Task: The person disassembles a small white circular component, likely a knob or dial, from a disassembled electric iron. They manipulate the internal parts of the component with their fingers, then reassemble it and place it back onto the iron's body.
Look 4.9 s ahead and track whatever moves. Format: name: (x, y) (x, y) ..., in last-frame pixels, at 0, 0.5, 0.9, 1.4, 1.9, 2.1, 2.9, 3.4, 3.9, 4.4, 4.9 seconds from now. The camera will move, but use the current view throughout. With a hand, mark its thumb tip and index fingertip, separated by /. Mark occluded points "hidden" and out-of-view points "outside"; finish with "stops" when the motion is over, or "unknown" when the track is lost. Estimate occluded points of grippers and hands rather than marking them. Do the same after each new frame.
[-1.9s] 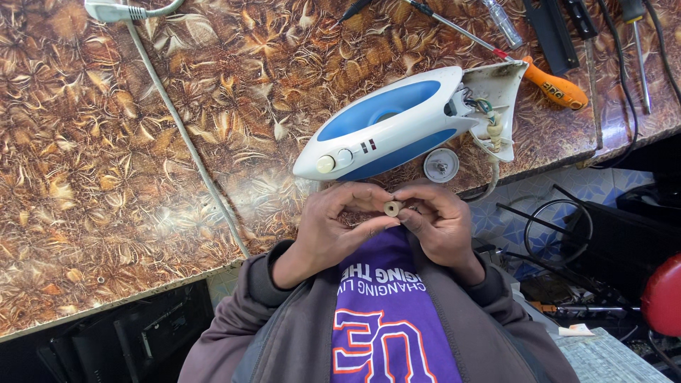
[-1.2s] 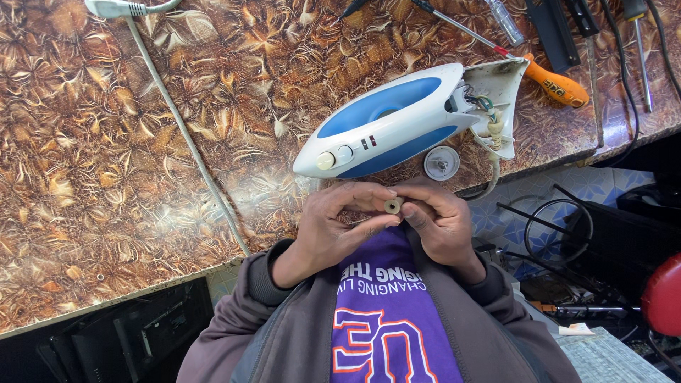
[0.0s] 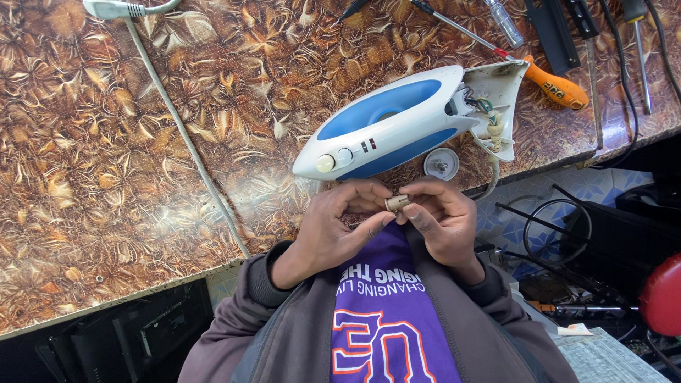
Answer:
small beige cylindrical sleeve: (397, 202) (396, 202) (398, 207) (402, 207) (399, 199) (396, 200) (395, 210) (392, 209) (384, 212) (283, 192) (290, 163)
left hand: (392, 215)/(389, 193) (394, 214)/(394, 191) (397, 221)/(393, 201) (392, 211)/(395, 201) (390, 211)/(385, 200) (387, 210)/(383, 200) (389, 212)/(383, 211) (391, 214)/(391, 206) (393, 219)/(391, 197) (306, 199)/(304, 189) (349, 172)/(307, 161)
right hand: (407, 209)/(406, 193) (405, 208)/(404, 191) (408, 205)/(404, 186) (413, 209)/(408, 194) (409, 209)/(410, 196) (400, 209)/(406, 191) (394, 217)/(399, 197) (395, 216)/(393, 198) (387, 222)/(376, 198) (508, 29)/(530, 19) (497, 27)/(513, 24)

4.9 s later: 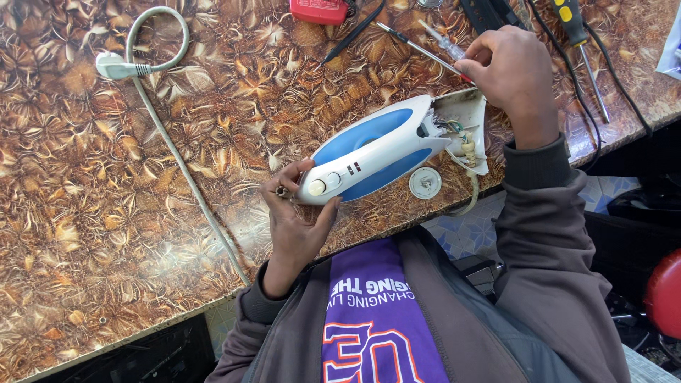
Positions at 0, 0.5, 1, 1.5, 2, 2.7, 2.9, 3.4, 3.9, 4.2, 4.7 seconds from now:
clear-handled tester screwdriver: (453, 50) (505, 61) (410, 169) (407, 170) (401, 174) (391, 171) (391, 170) (389, 169) (404, 175) (389, 169) (504, 55)
right hand: (455, 62)/(468, 59) (522, 58)/(527, 45) (415, 183)/(416, 161) (408, 184)/(407, 159) (398, 182)/(401, 161) (387, 183)/(402, 169) (388, 179)/(408, 174) (392, 179)/(401, 166) (409, 185)/(393, 172) (410, 185)/(392, 171) (518, 63)/(513, 45)

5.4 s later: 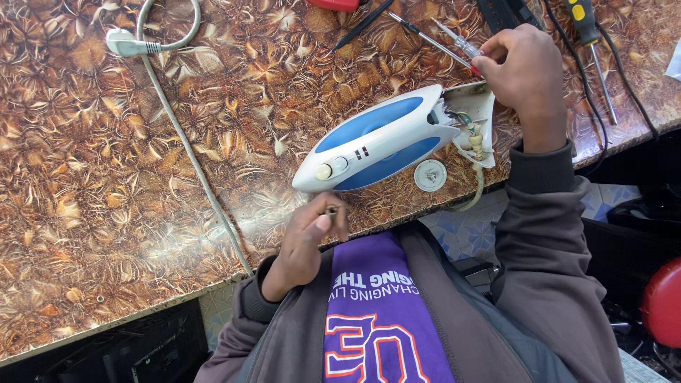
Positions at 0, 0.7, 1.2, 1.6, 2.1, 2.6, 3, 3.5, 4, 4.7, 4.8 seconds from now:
small beige cylindrical sleeve: (331, 212) (364, 212) (362, 213) (359, 214) (362, 205) (367, 201) (367, 200) (367, 200) hidden hidden hidden
left hand: (324, 215)/(346, 228) (362, 221)/(360, 200) (363, 225)/(357, 198) (369, 223)/(359, 200) (362, 213)/(351, 193) (367, 211)/(359, 189) (357, 204)/(359, 191) (357, 203)/(361, 191) (306, 198)/(311, 188) (338, 187)/(317, 156) (337, 186)/(316, 155)
right hand: (473, 58)/(484, 56) (374, 222)/(367, 200) (371, 219)/(370, 204) (366, 212)/(357, 206) (370, 210)/(367, 193) (380, 196)/(368, 190) (380, 200)/(371, 191) (380, 206)/(375, 190) (394, 156)/(397, 133) (391, 162)/(390, 153) (397, 156)/(397, 142)

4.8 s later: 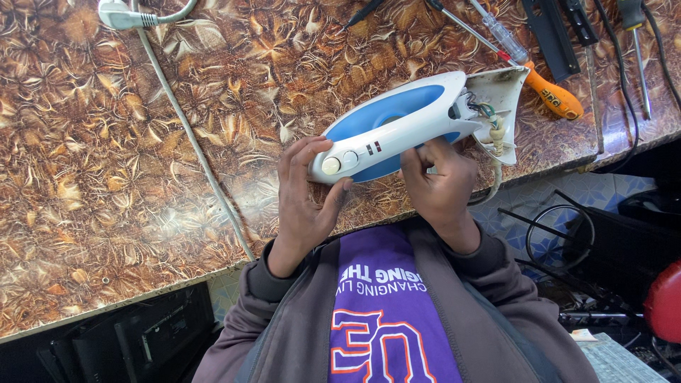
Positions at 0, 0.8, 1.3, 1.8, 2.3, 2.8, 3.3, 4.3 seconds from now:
small beige cylindrical sleeve: hidden (420, 184) (426, 190) (425, 192) (416, 193) (368, 206) (366, 197) (371, 200)
white round dial knob: (443, 166) (443, 166) (443, 166) (443, 166) (443, 166) (443, 166) (443, 165) (395, 202)
left hand: (349, 179)/(327, 144) (348, 177)/(326, 143) (348, 178)/(326, 144) (349, 178)/(327, 143) (311, 197)/(312, 186) (371, 215)/(371, 190) (368, 206)/(371, 188) (368, 207)/(372, 183)
right hand: (414, 147)/(415, 131) (435, 181)/(416, 170) (437, 185)/(418, 177) (436, 185)/(417, 178) (427, 182)/(403, 185) (377, 209)/(372, 190) (432, 180)/(456, 142) (384, 221)/(394, 172)

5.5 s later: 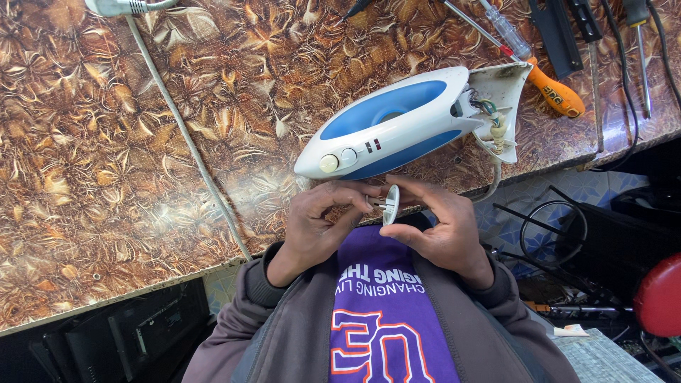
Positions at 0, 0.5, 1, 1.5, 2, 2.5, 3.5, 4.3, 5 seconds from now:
left hand: (370, 207)/(369, 206) (370, 211)/(381, 197) (369, 208)/(372, 186) (371, 209)/(371, 186) (371, 209)/(369, 186) (375, 212)/(375, 188) (368, 210)/(366, 182) (367, 209)/(366, 182) (375, 211)/(371, 191)
right hand: (385, 228)/(395, 178) (387, 232)/(395, 177) (381, 229)/(393, 177) (386, 227)/(397, 182) (385, 229)/(397, 177) (385, 232)/(394, 178) (396, 226)/(393, 174) (396, 228)/(396, 175) (408, 217)/(389, 181)

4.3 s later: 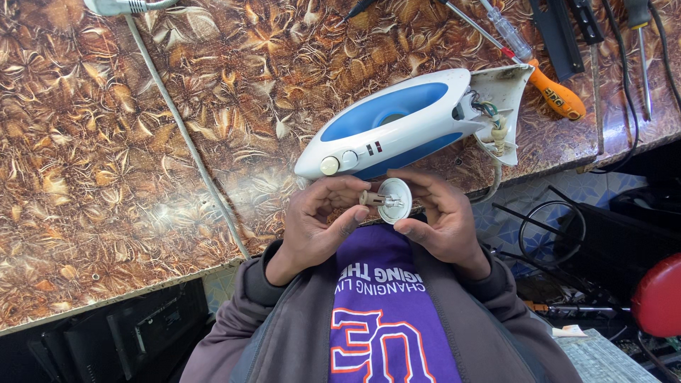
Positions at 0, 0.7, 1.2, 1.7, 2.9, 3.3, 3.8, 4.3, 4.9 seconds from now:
right hand: (397, 229)/(396, 175) (409, 218)/(390, 182) (405, 219)/(387, 183) (390, 228)/(394, 171) (393, 237)/(408, 185) (392, 235)/(406, 185) (388, 233)/(403, 180) stops

